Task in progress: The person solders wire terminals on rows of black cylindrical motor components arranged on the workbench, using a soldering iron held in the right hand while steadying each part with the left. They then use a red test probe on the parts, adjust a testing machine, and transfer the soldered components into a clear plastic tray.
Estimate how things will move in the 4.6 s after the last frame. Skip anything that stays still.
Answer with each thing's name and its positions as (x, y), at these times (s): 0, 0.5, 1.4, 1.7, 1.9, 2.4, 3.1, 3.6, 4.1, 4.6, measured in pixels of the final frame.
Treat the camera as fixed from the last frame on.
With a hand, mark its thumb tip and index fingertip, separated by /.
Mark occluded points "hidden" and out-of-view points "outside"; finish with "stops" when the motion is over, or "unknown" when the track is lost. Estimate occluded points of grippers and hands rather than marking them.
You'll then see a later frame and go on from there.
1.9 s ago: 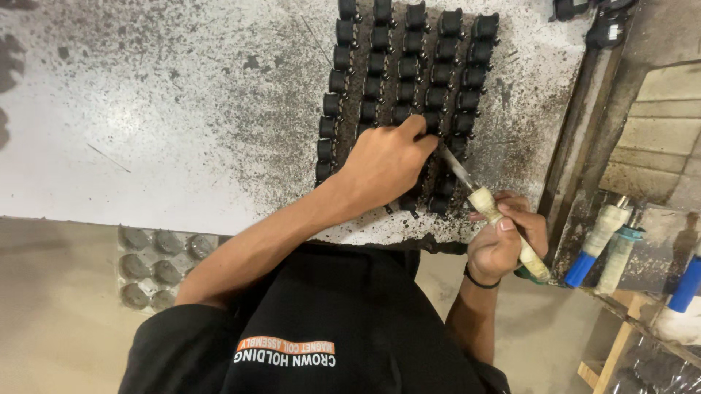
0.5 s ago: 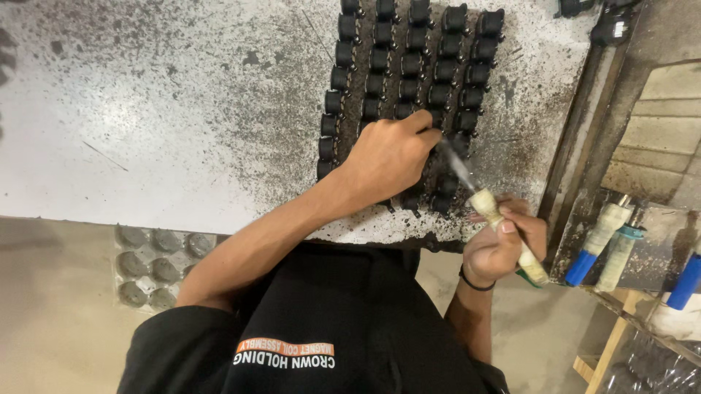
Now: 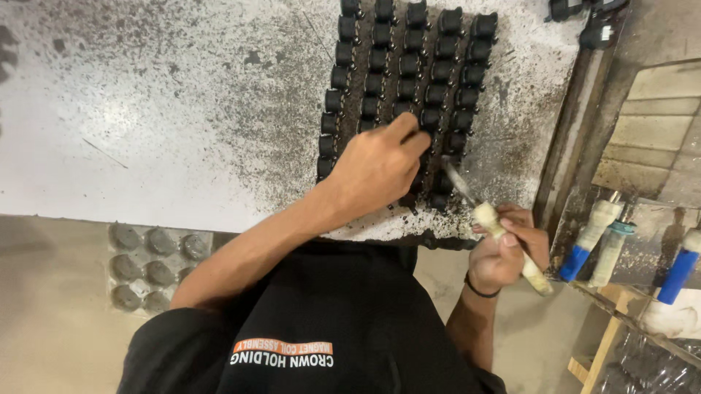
cream tape-wrapped soldering iron: (493, 224) (479, 228) (480, 228) (472, 227) (472, 228) (472, 245) (471, 245) (468, 244) (475, 244) (499, 251)
left hand: (412, 156)/(418, 148) (412, 178)/(418, 166) (409, 168)/(412, 165) (415, 166)/(414, 164) (415, 167)/(416, 163) (403, 193)/(411, 179) (404, 205)/(413, 189) (407, 193)/(414, 184) (404, 194)/(412, 182) (402, 199)/(405, 185)
right hand: (513, 239)/(512, 228) (494, 242)/(493, 233) (496, 243)/(497, 236) (488, 242)/(489, 232) (486, 246)/(487, 237) (492, 261)/(492, 253) (491, 259)/(489, 250) (491, 260)/(489, 252) (489, 261)/(489, 251) (521, 272)/(518, 259)

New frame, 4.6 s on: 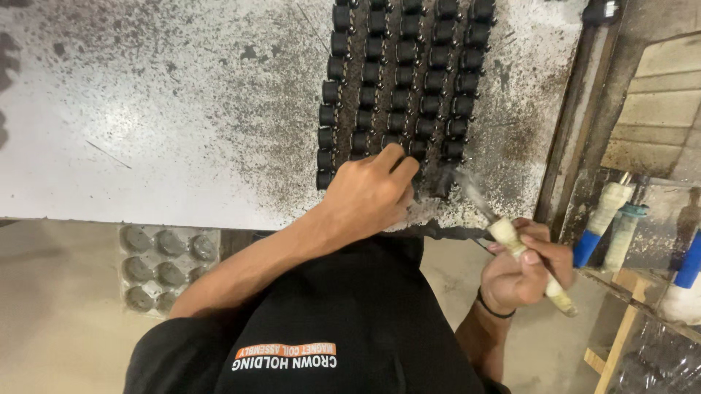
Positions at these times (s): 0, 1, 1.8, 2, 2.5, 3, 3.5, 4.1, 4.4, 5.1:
cream tape-wrapped soldering iron: (507, 236) (472, 250) (471, 250) (469, 254) (473, 259) (649, 304) (644, 220) stops
soldering iron with half cream, half blue handle: (607, 208) (607, 208) (607, 208) (607, 208) (607, 208) (607, 208) (590, 221) (499, 240) (544, 269) (593, 219)
soldering iron with long blue handle: (692, 254) (692, 254) (692, 254) (692, 254) (692, 254) (692, 254) (692, 254) (692, 254) (692, 254) outside
thin silver solder wire: hidden hidden hidden hidden hidden hidden (418, 293) (506, 284) (485, 290) (470, 283)
left hand: (406, 186)/(408, 172) (404, 205)/(411, 190) (401, 200)/(412, 187) (399, 206)/(414, 187) (402, 206)/(413, 189) (371, 287)/(406, 305) (391, 276)/(413, 283) (494, 281)/(507, 280) (477, 286)/(486, 288) (465, 280)/(470, 281)
right hand: (530, 257)/(527, 244) (496, 264)/(490, 254) (492, 266)/(490, 258) (489, 272)/(489, 264) (490, 275)/(491, 265) (681, 341)/(665, 307) (575, 247)/(591, 252) (484, 262)/(514, 274) (534, 288)/(558, 298) (687, 281)/outside

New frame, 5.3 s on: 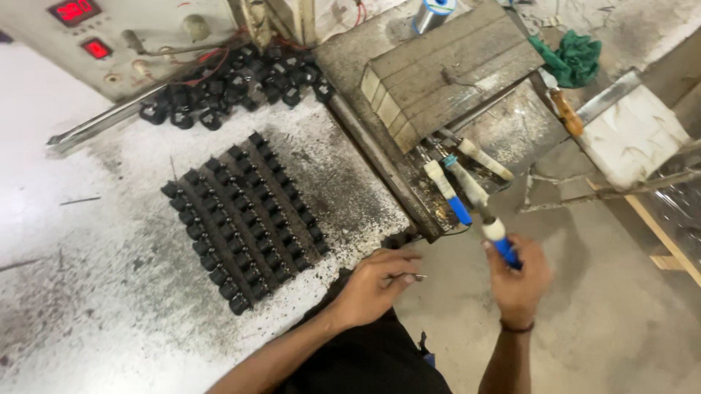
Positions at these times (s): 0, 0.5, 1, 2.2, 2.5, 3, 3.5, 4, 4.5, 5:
soldering iron with long blue handle: (495, 232) (354, 202) (334, 119) (335, 127) (335, 127) (335, 126) (336, 126) (351, 125) (341, 136) (341, 135)
thin silver solder wire: (418, 276) (373, 216) hidden (236, 237) (238, 233) (241, 231) (240, 229) (233, 232) (246, 243) (247, 245)
left hand: (408, 279)/(417, 274) (367, 226)/(374, 217) (181, 99)/(188, 88) (255, 134)/(258, 133) (253, 134)/(258, 131) (253, 136)/(258, 131) (254, 132)/(256, 130) (247, 134)/(244, 132) (263, 146)/(265, 143) (263, 147)/(267, 144)
right hand: (486, 243)/(508, 238) (354, 281)/(369, 239) (347, 107)/(330, 107) (337, 126)/(329, 122) (336, 126)/(329, 123) (336, 126)/(328, 121) (336, 126)/(330, 120) (354, 126)/(346, 119) (342, 136)/(333, 132) (344, 135)/(336, 131)

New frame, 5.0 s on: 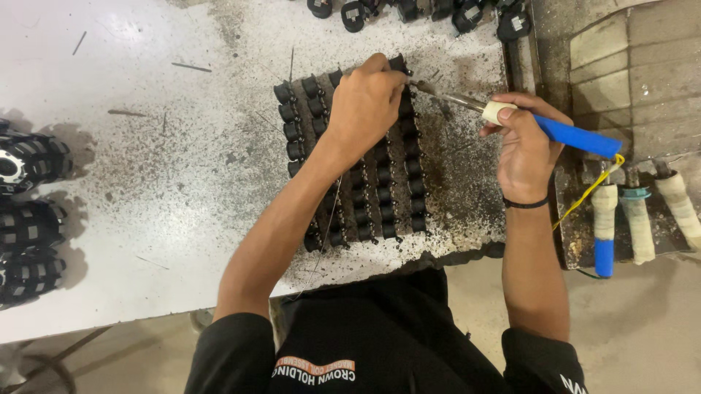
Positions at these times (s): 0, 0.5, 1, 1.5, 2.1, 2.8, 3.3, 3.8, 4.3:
soldering iron with long blue handle: (513, 117) (512, 118) (510, 117) (512, 142) (515, 142) (514, 141) (518, 141) (548, 146) (519, 166)
thin silver solder wire: (337, 193) (344, 189) (341, 191) (340, 217) (337, 218) (336, 221) (347, 210) (336, 222) (336, 241)
left hand: (398, 86)/(405, 83) (394, 89)/(402, 83) (400, 80)/(398, 80) (396, 110)/(405, 99) (403, 109)/(409, 102) (400, 108)/(405, 108) (398, 107)/(405, 102) (402, 107)/(399, 92) (406, 133)/(411, 125)
right hand: (511, 111)/(503, 101) (510, 111)/(500, 99) (508, 114)/(504, 101) (513, 130)/(502, 122) (517, 128)/(501, 124) (518, 128)/(503, 123) (522, 126)/(505, 121) (552, 136)/(537, 126) (523, 155)/(515, 146)

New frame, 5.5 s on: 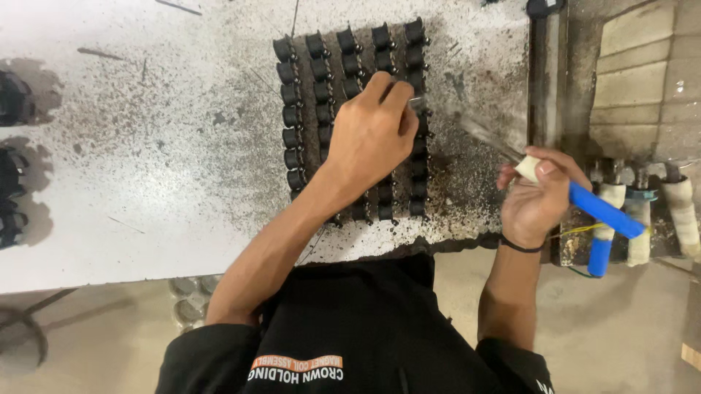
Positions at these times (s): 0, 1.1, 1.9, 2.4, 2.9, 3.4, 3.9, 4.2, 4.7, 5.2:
soldering iron with long blue handle: (542, 176) (527, 183) (520, 211) (521, 211) (521, 212) (546, 220) (515, 234) stops
left hand: (407, 110)/(409, 96) (414, 133)/(422, 125) (409, 156)/(420, 146) (414, 159)/(426, 146) (414, 153)/(422, 146) (415, 156)/(415, 141) (413, 180)/(424, 168) (414, 182)/(424, 165) (414, 187)/(418, 178) (412, 191)/(415, 176)
right hand: (552, 167)/(538, 156) (537, 174)/(524, 163) (528, 204)/(520, 191) (527, 205)/(521, 191) (530, 206)/(524, 192) (556, 214)/(550, 197) (521, 231)/(506, 217) (526, 231)/(515, 214) (525, 230)/(517, 214) (527, 228)/(521, 212)

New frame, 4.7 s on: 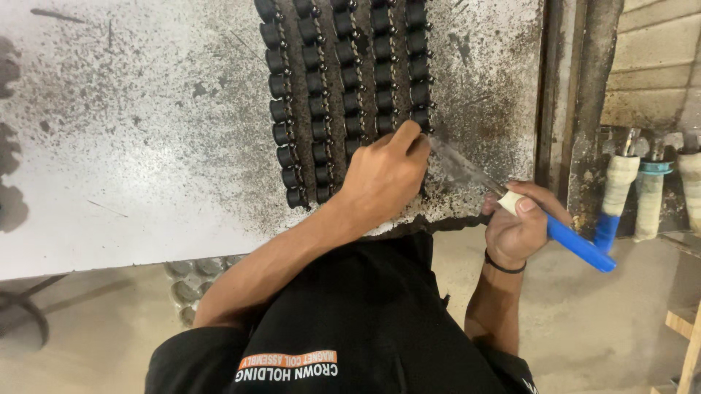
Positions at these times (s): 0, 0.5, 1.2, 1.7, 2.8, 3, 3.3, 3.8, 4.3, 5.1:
soldering iron with long blue handle: (521, 209) (523, 209) (510, 223) (518, 242) (513, 242) (509, 246) (518, 246) (509, 264) stops
left hand: (414, 161)/(418, 152) (412, 166)/(415, 150) (411, 158)/(420, 145) (398, 188)/(419, 164) (411, 178)/(420, 168) (406, 182)/(419, 168) (408, 183)/(422, 164) (403, 206)/(419, 186) (412, 203)/(418, 185) (406, 200)/(416, 186)
right hand: (530, 206)/(523, 189) (532, 204)/(527, 187) (506, 224)/(502, 198) (521, 240)/(516, 221) (521, 241)/(516, 222) (516, 242)/(511, 224) (511, 249)/(510, 225) (514, 263)/(507, 244) stops

